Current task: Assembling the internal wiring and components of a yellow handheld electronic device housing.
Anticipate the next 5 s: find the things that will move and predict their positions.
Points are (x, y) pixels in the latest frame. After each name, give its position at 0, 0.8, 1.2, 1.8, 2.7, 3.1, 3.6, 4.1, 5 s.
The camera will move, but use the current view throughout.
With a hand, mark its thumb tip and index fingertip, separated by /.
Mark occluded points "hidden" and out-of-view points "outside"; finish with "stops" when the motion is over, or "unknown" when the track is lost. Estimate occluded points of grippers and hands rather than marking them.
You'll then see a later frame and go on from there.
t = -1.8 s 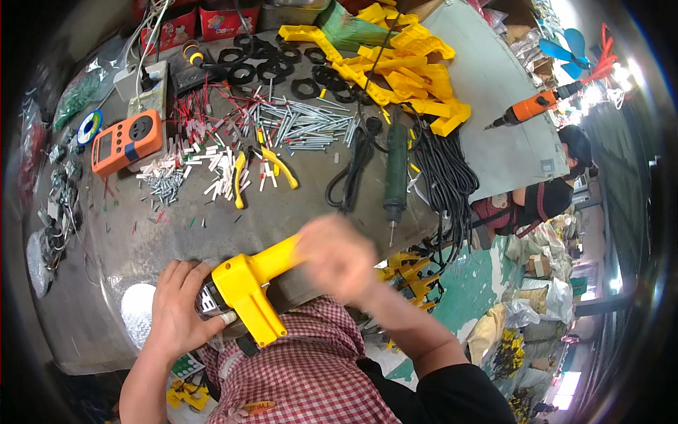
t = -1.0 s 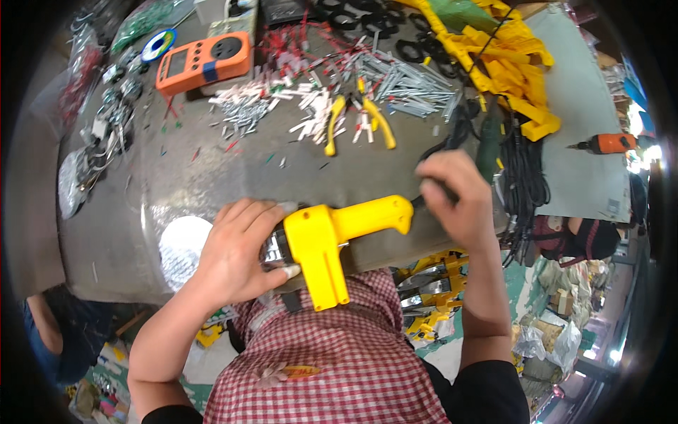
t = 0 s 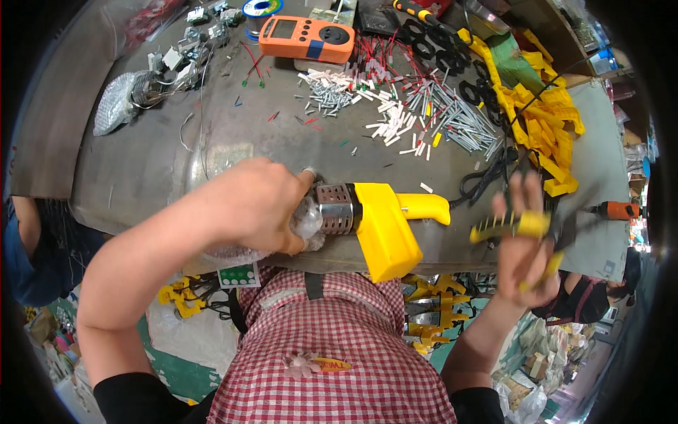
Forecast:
yellow welding tool with bubble-wrapped plate and black cord: (371, 210) (376, 209) (376, 212) (373, 218) (365, 224) stops
yellow-handled pliers: (535, 235) (373, 275) (396, 310) (426, 155) stops
dark green electric screwdriver: (516, 199) (516, 199) (516, 199) (514, 197) (488, 237) (480, 237) (475, 237) (469, 235) (483, 231)
left hand: (294, 243)/(291, 186) (300, 240)/(302, 187) (297, 249)/(304, 189) (323, 264)/(350, 183) (332, 250)/(351, 195) (334, 251)/(350, 195) (332, 251)/(349, 194) (331, 250)/(349, 195) (331, 254)/(341, 189)
right hand: (562, 277)/(546, 209) (367, 295)/(361, 282) (374, 315)/(375, 285) (505, 197)/(524, 187) (534, 225)/(521, 201) (525, 225)/(510, 201) (519, 229)/(507, 207) (506, 229)/(496, 205) (525, 218)/(513, 195)

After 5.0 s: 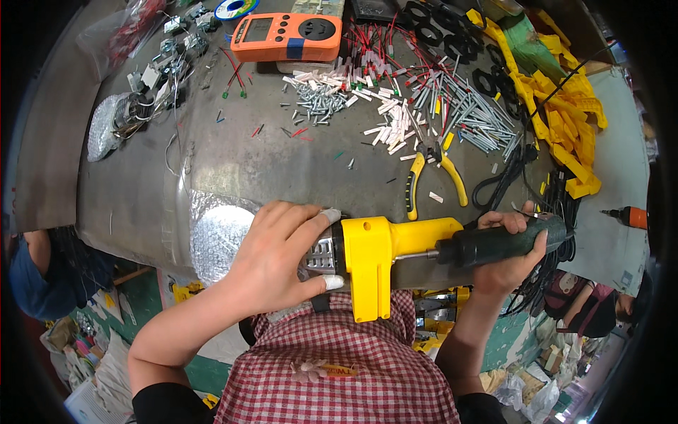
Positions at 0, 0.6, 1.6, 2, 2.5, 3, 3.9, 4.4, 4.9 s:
yellow welding tool with bubble-wrapped plate and black cord: (364, 245) (364, 247) (363, 245) (362, 243) (362, 246) (360, 243) (351, 217) (350, 199) (352, 217)
dark green electric screwdriver: (498, 243) (496, 224) (492, 218) (496, 241) (505, 256) (485, 249) (495, 227) (491, 188) (488, 181)
left hand: (327, 279)/(333, 211) (324, 277)/(336, 205) (326, 276)/(330, 201) (326, 273)/(334, 214) (323, 276)/(338, 215) (324, 277)/(338, 216) (246, 213)/(296, 186) (321, 240)/(311, 171) (323, 249)/(321, 186)
right hand: (544, 230)/(531, 204) (542, 213)/(528, 189) (542, 207)/(523, 179) (546, 231)/(531, 204) (560, 256)/(547, 218) (532, 248)/(523, 220) (540, 223)/(529, 191) (540, 185)/(529, 156) (548, 190)/(510, 141)

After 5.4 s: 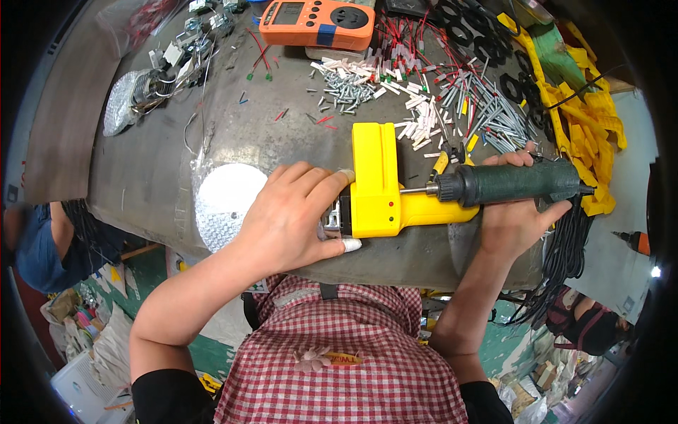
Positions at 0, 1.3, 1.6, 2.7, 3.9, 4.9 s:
yellow welding tool with bubble-wrapped plate and black cord: (373, 209) (367, 208) (371, 210) (367, 236) (369, 240) (370, 240)
dark green electric screwdriver: (506, 183) (500, 227) (501, 226) (512, 240) (502, 250) (499, 251)
left hand: (342, 240)/(345, 177) (338, 235)/(340, 175) (328, 237)/(336, 172) (321, 273)/(324, 210) (332, 263)/(351, 205) (339, 269)/(357, 208)
right hand: (562, 189)/(535, 148) (542, 222)/(536, 195) (550, 228)/(537, 193) (559, 241)/(549, 205) (550, 248)/(543, 216) (541, 246)/(533, 218)

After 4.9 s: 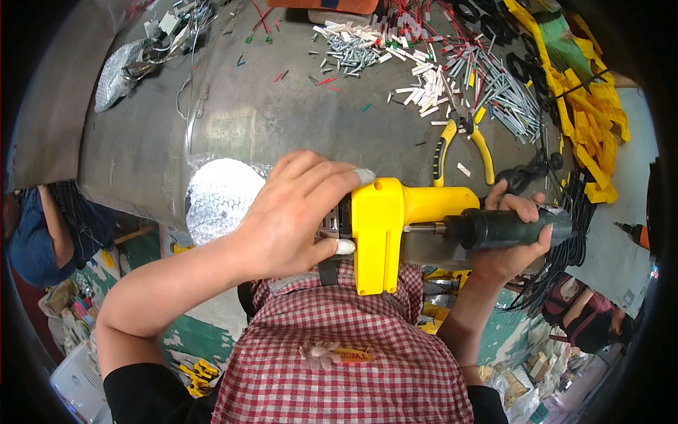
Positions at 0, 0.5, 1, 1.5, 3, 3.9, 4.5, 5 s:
dark green electric screwdriver: (505, 229) (501, 231) (501, 226) (500, 232) (511, 201) (508, 201) (510, 206) (552, 235)
left hand: (339, 242)/(361, 174) (320, 238)/(364, 185) (324, 239)/(364, 173) (324, 239)/(363, 170) (333, 188)/(354, 137) (355, 151)/(380, 138) (357, 223)/(379, 187) (336, 236)/(395, 222)
right hand: (549, 226)/(540, 196) (547, 230)/(540, 199) (547, 223)/(539, 192) (545, 230)/(538, 198) (564, 198)/(546, 158) (554, 204)/(533, 156) (550, 219)/(531, 152) (584, 243)/(578, 201)

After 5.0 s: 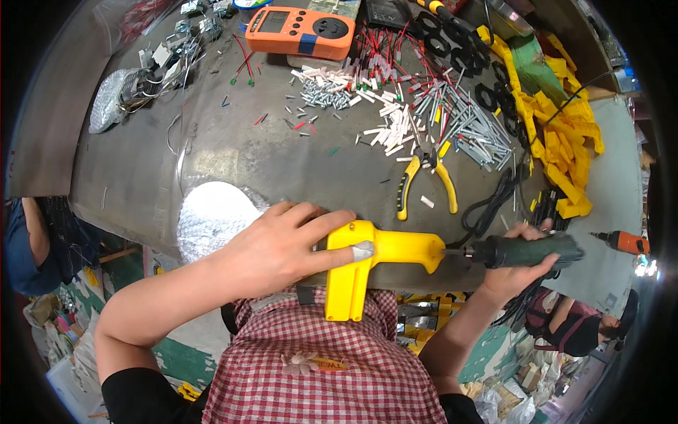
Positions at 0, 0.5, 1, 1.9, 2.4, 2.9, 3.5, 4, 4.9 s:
yellow welding tool with bubble-wrapped plate and black cord: (349, 248) (359, 257) (359, 261) (341, 221) (343, 219) (342, 222) (335, 219) (330, 212) (114, 328)
dark green electric screwdriver: (521, 252) (472, 280) (446, 337) (483, 244) (478, 213) (475, 213) (472, 244) (476, 239) (536, 220)
left hand: (310, 264)/(362, 251) (334, 271)/(369, 258) (338, 268)/(371, 257) (255, 230)/(300, 187) (309, 246)/(318, 186) (309, 250)/(320, 189) (305, 245)/(317, 187) (299, 238)/(313, 182) unknown
right hand: (555, 256)/(547, 218) (457, 352)/(521, 181) (407, 364)/(464, 191) (530, 241)/(518, 214) (523, 208)/(510, 186) (526, 210)/(513, 184) (524, 247)/(517, 216) (525, 239)/(512, 206) (482, 104)/(488, 92)

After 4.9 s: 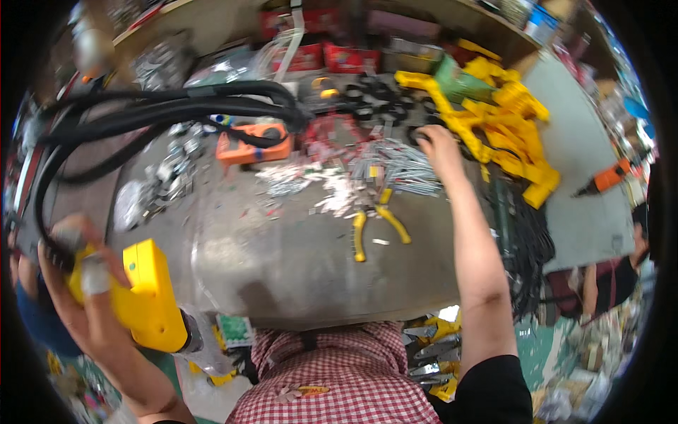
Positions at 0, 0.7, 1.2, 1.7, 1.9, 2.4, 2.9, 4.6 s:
yellow welding tool with bubble-wrapped plate and black cord: (157, 318) (182, 343) hidden hidden hidden hidden hidden hidden
bubble-wrapped heating plate with wires: (136, 201) (136, 201) (136, 201) (124, 244) (181, 289) (252, 276) (258, 271) (265, 283)
black plastic ring: (420, 137) (380, 196) (337, 255) (360, 273) (355, 273) (381, 262) (325, 275) (333, 276)
left hand: (98, 269)/(87, 237) (162, 325)/(154, 320) (135, 253)/(117, 233) (135, 244)/(117, 227) (198, 305)/(180, 262) (311, 305)/(323, 289) (304, 314)/(314, 268) (260, 247)/(250, 214)
right hand: (422, 142)/(424, 129) (436, 153)/(440, 153) (356, 264)/(359, 254) (372, 295)/(360, 267) (370, 295)/(356, 268) (389, 284)/(386, 253) (323, 305)/(348, 251) (459, 208)/(456, 192)

